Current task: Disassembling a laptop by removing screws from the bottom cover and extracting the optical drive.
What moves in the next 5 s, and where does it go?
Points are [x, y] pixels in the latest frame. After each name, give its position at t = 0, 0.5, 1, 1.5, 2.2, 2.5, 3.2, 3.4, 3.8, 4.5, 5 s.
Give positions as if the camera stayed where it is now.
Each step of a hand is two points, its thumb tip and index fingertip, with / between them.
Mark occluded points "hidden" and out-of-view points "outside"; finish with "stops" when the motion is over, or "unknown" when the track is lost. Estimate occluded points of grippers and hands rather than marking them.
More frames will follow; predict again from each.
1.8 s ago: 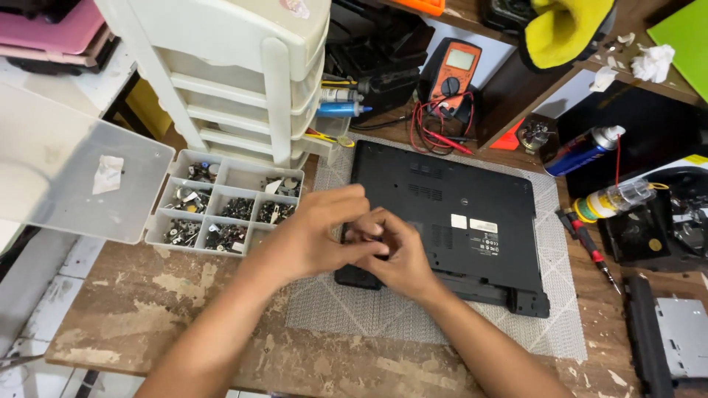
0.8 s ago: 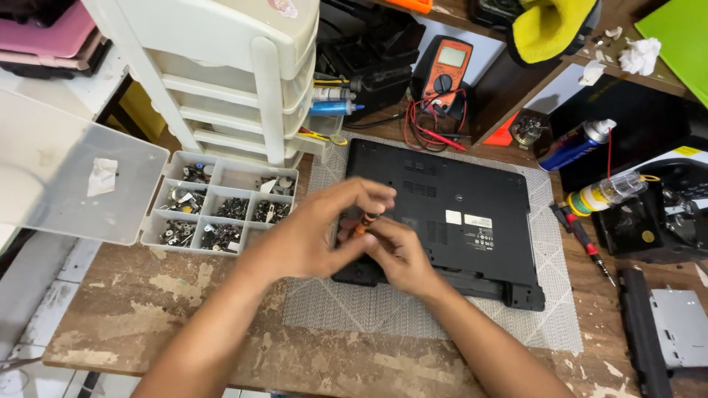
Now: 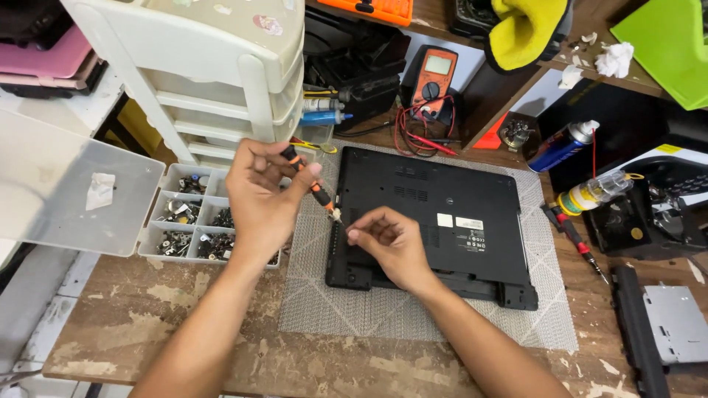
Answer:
orange and black precision screwdriver: [311, 181] [332, 200] [360, 244] [359, 252] [341, 258] [347, 255] [334, 257] [346, 263] [351, 256] [348, 253] [397, 211]
left hand: [315, 167]/[286, 149] [340, 185]/[315, 160] [365, 256]/[370, 244] [363, 267]/[366, 258] [359, 268]/[351, 266] [346, 276]/[355, 258] [359, 271]/[344, 248] [350, 268]/[354, 261] [354, 271]/[364, 258] [345, 272]/[339, 216] [371, 267]/[366, 261]
right hand: [351, 235]/[354, 227] [377, 212]/[375, 206] [337, 264]/[344, 260] [339, 268]/[348, 263] [336, 292]/[339, 273] [331, 271]/[326, 272] [332, 270]/[336, 259] [334, 278]/[326, 267] [339, 279]/[336, 274] [344, 267]/[337, 263] [390, 224]/[390, 207]

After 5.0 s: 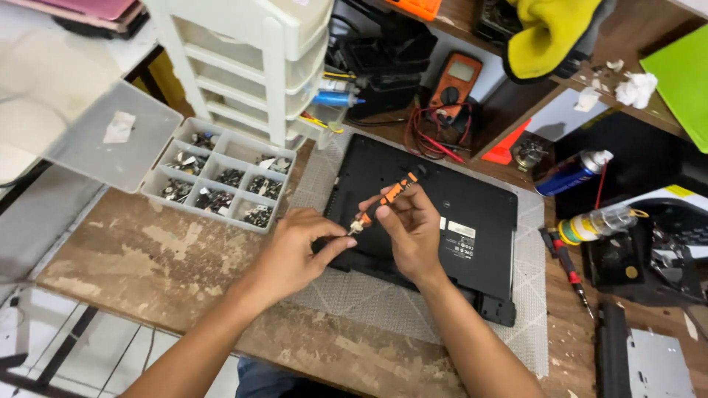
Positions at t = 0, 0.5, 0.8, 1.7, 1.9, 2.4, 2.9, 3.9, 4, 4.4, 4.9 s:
orange and black precision screwdriver: [388, 198] [441, 208] [480, 230] [433, 246] [423, 246] [438, 250] [446, 244] [440, 237] [431, 238] stops
left hand: [353, 245]/[350, 239] [410, 209]/[422, 213] [447, 253]/[446, 240] [416, 206]/[431, 206] [427, 219]/[445, 205] [445, 246]/[467, 234] [451, 250]/[471, 227] [455, 250]/[453, 240] [454, 240]/[442, 240] [452, 251]/[451, 240] [453, 247]/[445, 231]
right hand: [380, 209]/[384, 193] [422, 219]/[437, 200] [464, 244]/[526, 194] [416, 256]/[441, 228] [417, 257]/[426, 234] [418, 258]/[420, 246] [426, 246]/[436, 231] [415, 259]/[421, 246] [414, 254]/[426, 239] [418, 258]/[421, 239] [418, 253]/[429, 243]

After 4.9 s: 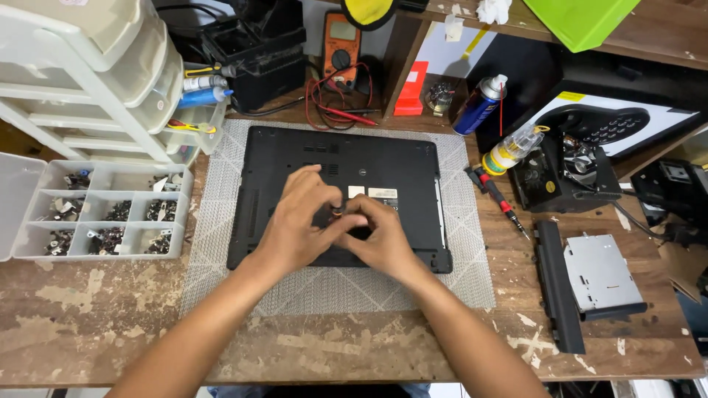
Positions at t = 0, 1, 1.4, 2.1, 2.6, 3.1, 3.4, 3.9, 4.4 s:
orange and black precision screwdriver: [337, 212] [349, 210] [363, 209] [433, 184] [505, 230] [486, 236] [484, 239] [474, 243] [476, 229]
left hand: [357, 218]/[340, 205] [353, 216]/[356, 204] [326, 200]/[340, 178] [405, 207]/[402, 211] [459, 256]/[476, 240] [438, 275]/[449, 247] [440, 275]/[450, 249] [446, 254]/[483, 211] [487, 229]/[512, 214]
right hand: [333, 233]/[340, 219] [341, 228]/[336, 220] [355, 217]/[360, 215] [411, 191]/[422, 183] [488, 232]/[552, 202] [470, 246]/[517, 217] [461, 246]/[505, 220] [449, 244]/[487, 227] [452, 249]/[484, 227]

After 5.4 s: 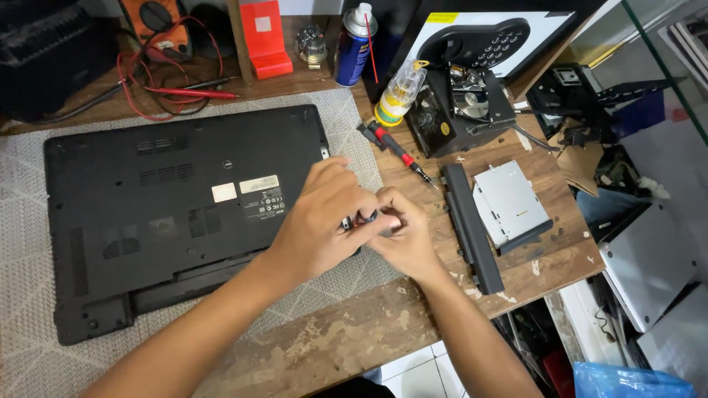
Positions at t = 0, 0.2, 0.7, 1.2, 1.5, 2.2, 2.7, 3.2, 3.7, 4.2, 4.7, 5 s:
orange and black precision screwdriver: [363, 219] [373, 209] [380, 214] [372, 214] [376, 214] [398, 206] [424, 190] [384, 207] [355, 228] [353, 226] [351, 223] [363, 222]
left hand: [389, 219]/[372, 217] [382, 222]/[393, 204] [386, 221]/[392, 217] [396, 227]/[380, 214] [390, 223]/[384, 217] [357, 200]/[364, 193] [358, 210]/[360, 211] [354, 238]/[363, 224] [329, 222]/[351, 199] [353, 237]/[376, 214] [363, 225]/[366, 213] [358, 234]/[375, 211]
right hand: [349, 232]/[366, 215] [364, 221]/[356, 216] [365, 237]/[361, 235] [364, 225]/[365, 212] [363, 236]/[352, 212] [381, 213]/[389, 196] [405, 191]/[463, 160] [368, 221]/[423, 178] [348, 245]/[370, 210] [339, 242]/[367, 220] [339, 240]/[363, 207] [354, 236]/[370, 183]

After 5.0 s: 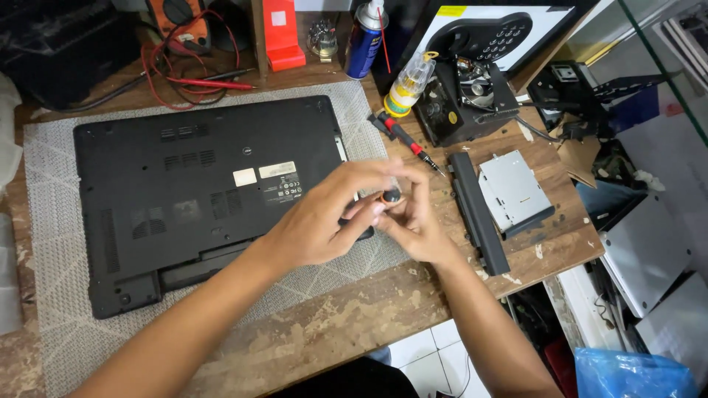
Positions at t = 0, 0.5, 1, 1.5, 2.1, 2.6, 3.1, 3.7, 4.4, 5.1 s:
orange and black precision screwdriver: [383, 200] [376, 200] [379, 195] [374, 200] [376, 196] [404, 181] [409, 181] [414, 194] [398, 213] [400, 206]
left hand: [380, 209]/[398, 185] [389, 213]/[399, 195] [378, 206]/[392, 194] [391, 212]/[389, 197] [382, 209]/[391, 195] [356, 185]/[351, 196] [354, 203]/[363, 208] [363, 216]/[389, 187] [399, 215]/[430, 200] [400, 213]/[416, 201]
right hand: [371, 216]/[387, 166] [373, 208]/[363, 206] [378, 213]/[370, 217] [356, 226]/[363, 213] [361, 214]/[357, 212] [402, 189]/[398, 171] [402, 184]/[406, 172] [393, 198]/[413, 177] [369, 219]/[377, 209] [372, 216]/[384, 210]

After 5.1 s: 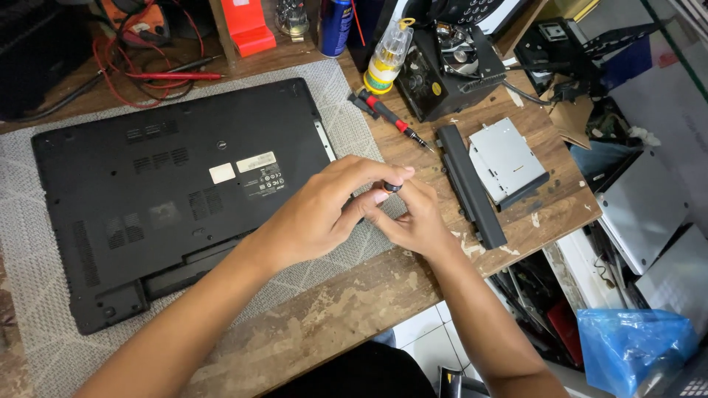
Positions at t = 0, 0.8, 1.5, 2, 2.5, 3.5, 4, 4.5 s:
orange and black precision screwdriver: [386, 188] [382, 197] [375, 192] [388, 191] [373, 195] [419, 180] [406, 181] [379, 187]
left hand: [385, 195]/[401, 182] [373, 207]/[389, 199] [390, 207]/[394, 190] [389, 202]/[397, 185] [399, 213]/[382, 191] [359, 184]/[367, 173] [355, 202]/[356, 217] [344, 231]/[335, 220]
right hand: [360, 201]/[371, 193] [366, 220]/[363, 185] [371, 204]/[373, 190] [376, 202]/[369, 190] [360, 216]/[370, 182] [400, 188]/[414, 170] [387, 185]/[437, 158] [352, 205]/[404, 152]

